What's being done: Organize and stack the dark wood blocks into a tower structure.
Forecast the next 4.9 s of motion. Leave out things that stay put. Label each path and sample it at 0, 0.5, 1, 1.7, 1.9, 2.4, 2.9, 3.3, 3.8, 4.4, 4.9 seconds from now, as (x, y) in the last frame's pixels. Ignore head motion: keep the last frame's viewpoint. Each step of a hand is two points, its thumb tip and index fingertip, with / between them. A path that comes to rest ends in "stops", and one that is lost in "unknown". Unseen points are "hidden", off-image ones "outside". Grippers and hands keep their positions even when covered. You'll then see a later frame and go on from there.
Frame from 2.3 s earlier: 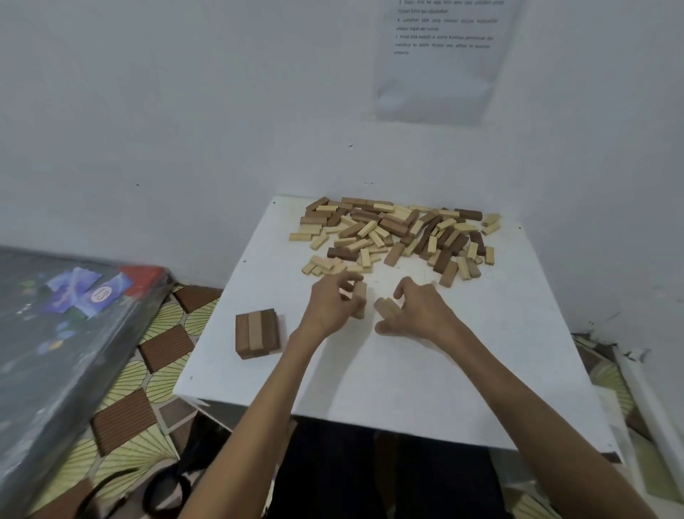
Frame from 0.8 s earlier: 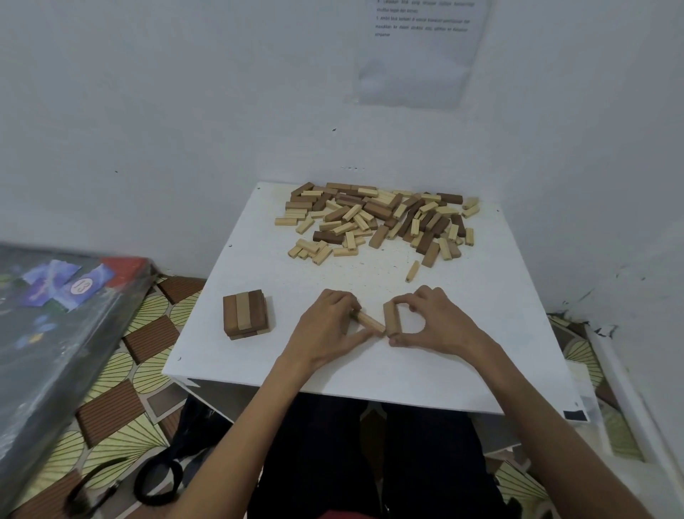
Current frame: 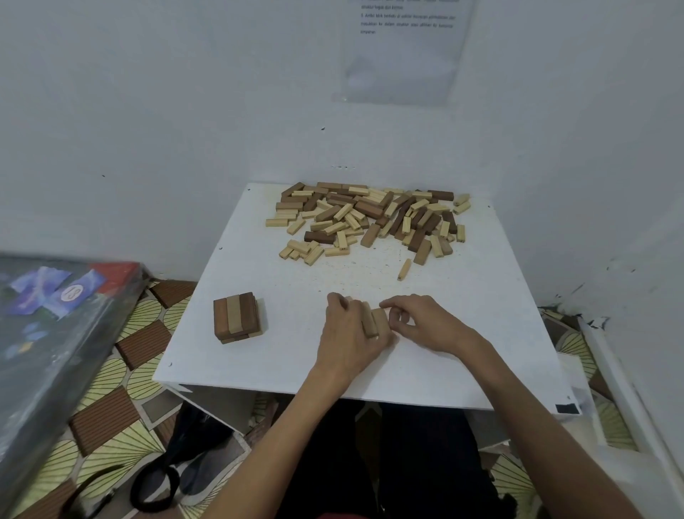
light wood block: (366, 313) (368, 309) (368, 312) (364, 311) (359, 307) (366, 313) (366, 314) (365, 314) (366, 313) (365, 312) (292, 268)
light wood block: (368, 319) (370, 331) (361, 336) (366, 331) (370, 326) (367, 325) (366, 324) (365, 324) (366, 324) (365, 323) (292, 279)
light wood block: (382, 322) (383, 334) (377, 337) (376, 338) (375, 337) (369, 336) (367, 336) (367, 335) (367, 336) (365, 335) (291, 292)
left hand: (392, 329)/(363, 319) (376, 351)/(370, 318) (378, 364)/(367, 314) (392, 350)/(356, 326) (368, 341)/(362, 317) (362, 341)/(349, 301) (362, 345)/(355, 312) (356, 346)/(354, 312) (354, 345)/(354, 311) (354, 346)/(352, 313) (280, 303)/(280, 265)
right hand: (392, 322)/(380, 306) (388, 334)/(372, 292) (386, 345)/(380, 314) (384, 304)/(375, 300) (367, 306)/(365, 304) (381, 349)/(373, 303) (378, 346)/(372, 305) (377, 346)/(373, 310) (380, 346)/(375, 310) (381, 346)/(376, 314) (308, 301)/(305, 261)

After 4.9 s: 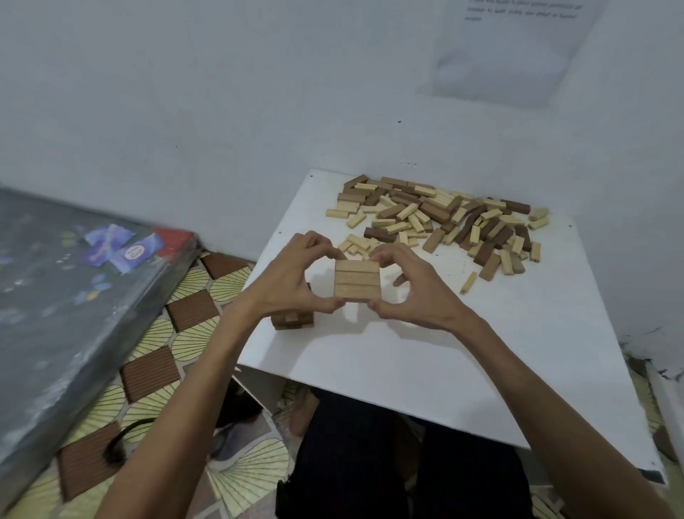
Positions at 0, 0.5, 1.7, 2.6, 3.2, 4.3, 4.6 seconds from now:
light wood block: (357, 266) (289, 263) (287, 285) stops
light wood block: (357, 278) (289, 273) (286, 296) stops
light wood block: (357, 292) (290, 285) (287, 308) stops
dark brown wood block: (379, 234) (379, 234) (379, 234) (379, 234) hidden (386, 223) (395, 231)
left hand: (342, 301)/(344, 261) (277, 295)/(278, 258) (275, 315)/(273, 277) (291, 303)/(287, 260) (390, 258)/(389, 246) (383, 225)/(377, 225) (399, 230)/(388, 236)
right hand: (370, 303)/(371, 261) (305, 293)/(301, 254) (298, 318)/(297, 275) (318, 308)/(319, 267) (424, 255)/(422, 249) (441, 222)/(444, 217) (435, 225)/(447, 220)

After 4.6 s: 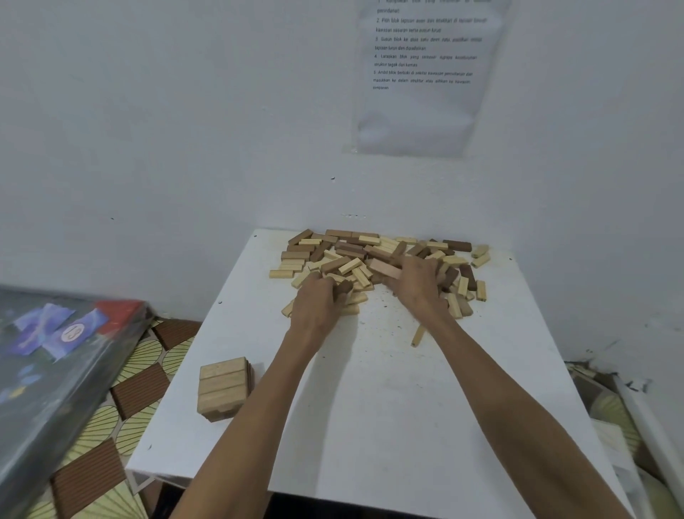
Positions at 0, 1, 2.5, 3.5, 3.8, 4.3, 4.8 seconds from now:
dark brown wood block: (341, 289) (351, 419) (366, 408) (345, 392) (294, 378) (203, 376) (197, 382)
medium brown wood block: hidden (376, 405) (380, 409) (362, 392) (311, 378) (221, 372) (214, 378)
tan wood block: (385, 269) (394, 399) (396, 408) (377, 391) (329, 376) (238, 368) (230, 374)
left hand: (343, 288)/(334, 295) (360, 444)/(347, 385) (383, 437)/(372, 383) (361, 420)/(358, 366) (309, 407)/(309, 347) (217, 400)/(220, 344) (211, 405)/(216, 352)
right hand: (381, 278)/(393, 270) (396, 412)/(398, 399) (383, 438)/(381, 383) (366, 425)/(364, 368) (315, 407)/(314, 348) (224, 398)/(224, 348) (215, 402)/(217, 353)

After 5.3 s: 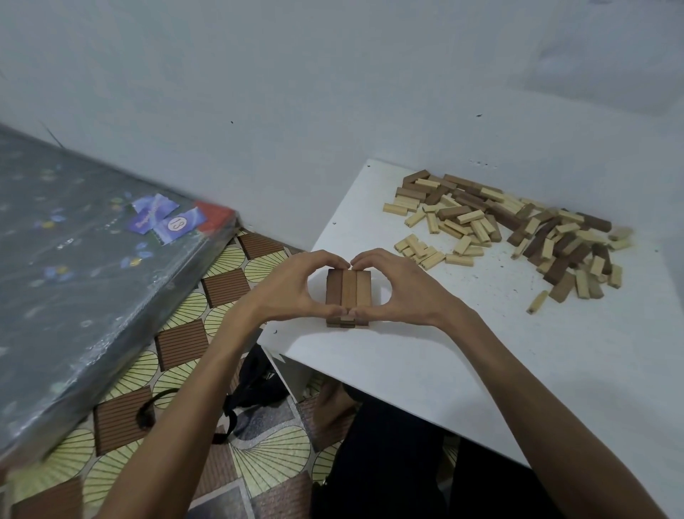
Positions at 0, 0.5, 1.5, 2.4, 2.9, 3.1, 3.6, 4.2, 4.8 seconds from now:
left hand: (343, 309)/(348, 265) (343, 309)/(348, 266) (345, 320)/(344, 260) (335, 313)/(337, 269) (336, 316)/(338, 269) (340, 321)/(338, 259) (435, 281)/(432, 254) (533, 269)/(540, 259) (537, 260)/(538, 242)
right hand: (350, 311)/(352, 268) (350, 310)/(352, 268) (353, 323)/(356, 256) (368, 313)/(365, 270) (365, 315)/(366, 267) (367, 314)/(370, 259) (457, 289)/(455, 271) (578, 292)/(577, 283) (558, 293)/(567, 280)

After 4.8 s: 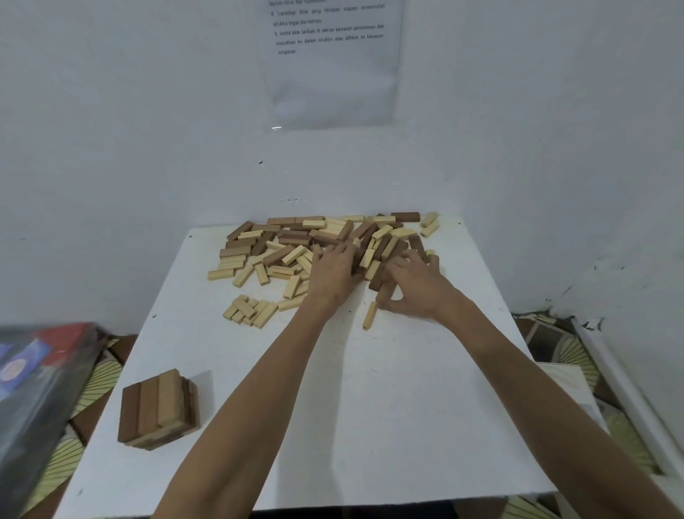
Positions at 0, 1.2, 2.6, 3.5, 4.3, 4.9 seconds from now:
dark brown wood block: (354, 260) (314, 341) (346, 393) (346, 390) (346, 388) (328, 380)
reddish brown wood block: (386, 291) (400, 348) (347, 407) (345, 406) (346, 404) (327, 398)
tan wood block: hidden hidden (347, 431) (343, 423) (343, 421) (323, 419)
left hand: (361, 274)/(357, 256) (307, 345)/(312, 336) (350, 436)/(343, 389) (340, 427)/(338, 372) (334, 431)/(337, 380) (315, 435)/(314, 376)
right hand: (381, 301)/(385, 285) (402, 370)/(404, 343) (362, 430)/(356, 376) (357, 434)/(356, 380) (361, 431)/(354, 380) (346, 435)/(343, 372)

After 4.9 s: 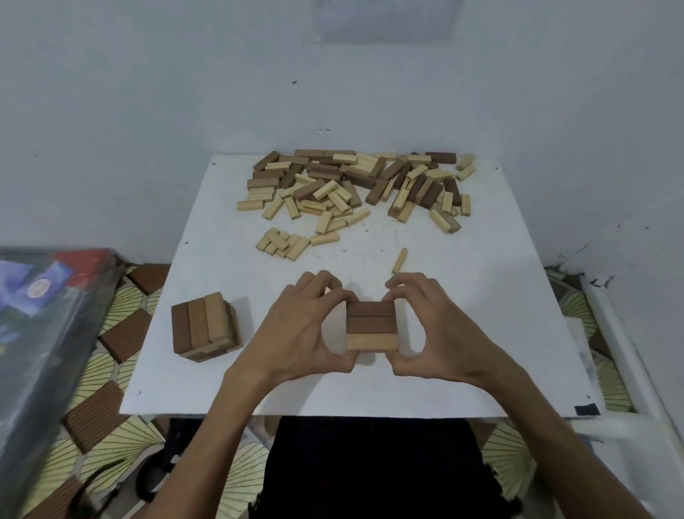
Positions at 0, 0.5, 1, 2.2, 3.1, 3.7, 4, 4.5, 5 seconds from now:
dark brown wood block: (371, 309) (286, 285) (191, 294) (192, 303) stops
reddish brown wood block: (371, 325) (288, 301) (193, 309) (194, 318) stops
tan wood block: (372, 342) (289, 319) (194, 325) (196, 333) (190, 337) stops
left hand: (359, 356)/(356, 306) (271, 341)/(270, 280) (176, 345)/(173, 292) (177, 350)/(171, 301) (179, 353)/(163, 288) (310, 280)/(299, 257) (385, 247)/(378, 230) (414, 221)/(393, 175) (390, 214)/(388, 210)
right hand: (387, 358)/(384, 303) (307, 331)/(298, 273) (209, 336)/(200, 279) (210, 342)/(199, 288) (214, 336)/(203, 269) (334, 274)/(333, 259) (425, 238)/(427, 227) (419, 211)/(433, 196) (419, 206)/(431, 177)

